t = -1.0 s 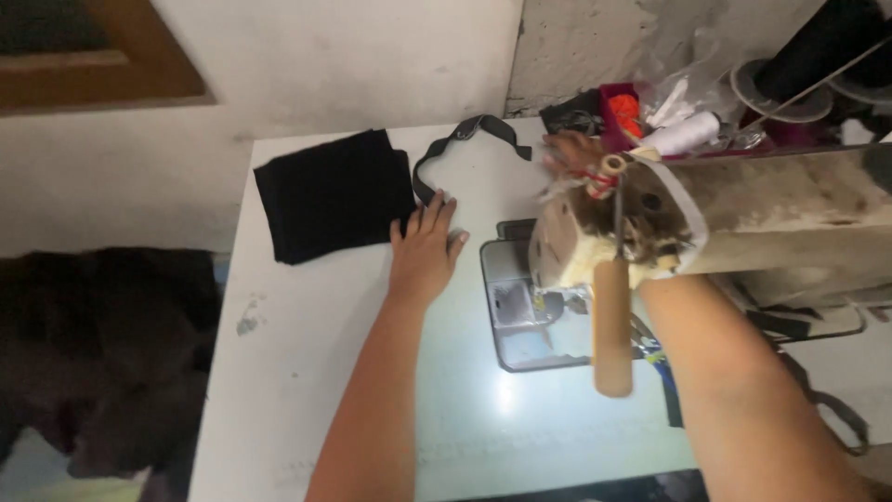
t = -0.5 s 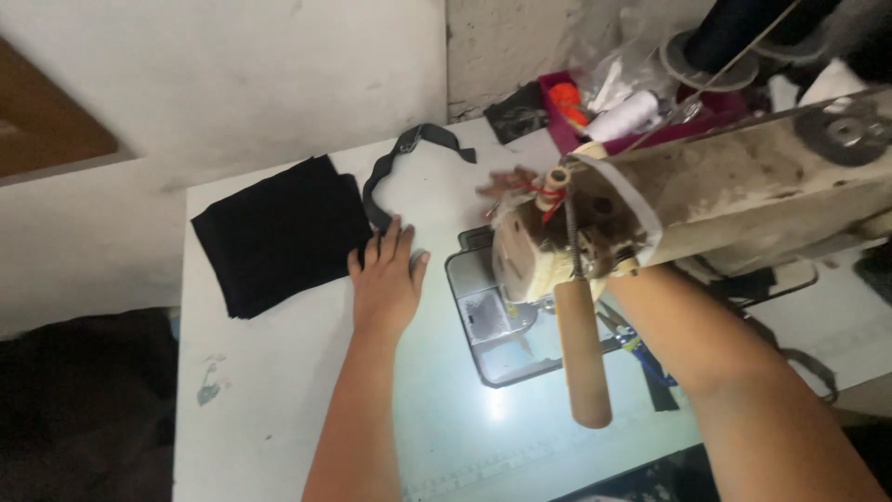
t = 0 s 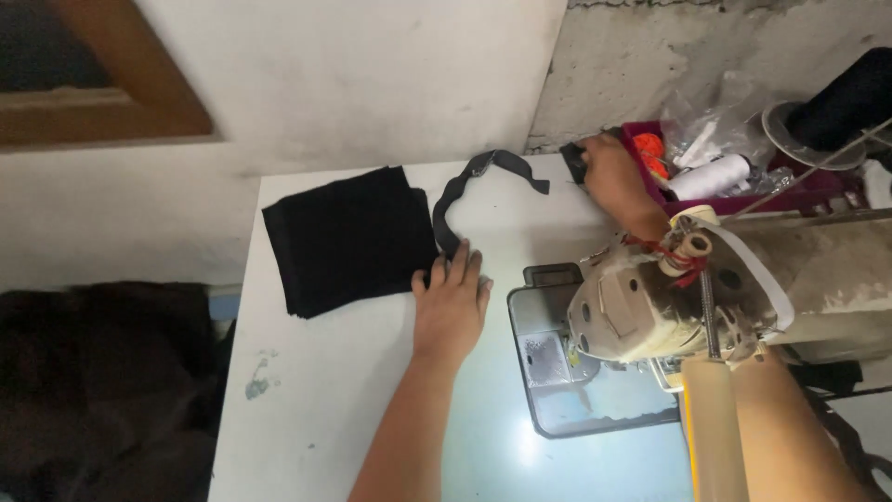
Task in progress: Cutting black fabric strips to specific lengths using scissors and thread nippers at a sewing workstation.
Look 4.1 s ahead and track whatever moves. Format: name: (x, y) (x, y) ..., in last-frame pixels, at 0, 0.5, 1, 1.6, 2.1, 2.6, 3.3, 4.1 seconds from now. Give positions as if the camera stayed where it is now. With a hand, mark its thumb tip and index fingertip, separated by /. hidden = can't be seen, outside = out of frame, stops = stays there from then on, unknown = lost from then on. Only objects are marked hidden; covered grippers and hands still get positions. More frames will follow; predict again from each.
large dark metal scissors: (840, 435) (840, 435) (840, 435) (858, 418) outside outside stops
bunch of short black fabric strips: (828, 376) (828, 376) (828, 376) (828, 376) (828, 376) outside outside outside
left hand: (488, 283)/(478, 257) (489, 288)/(479, 260) (478, 287)/(470, 263) (469, 297)/(468, 262) (463, 284)/(452, 273) (463, 282)/(455, 279) (453, 290)/(457, 267) (461, 285)/(462, 273)
right hand: (585, 157)/(576, 147) (637, 256)/(626, 237) (727, 317)/(695, 284) (850, 433)/(855, 410) outside (763, 370)/(736, 353) (870, 419)/(850, 409) (760, 446)/(773, 419)

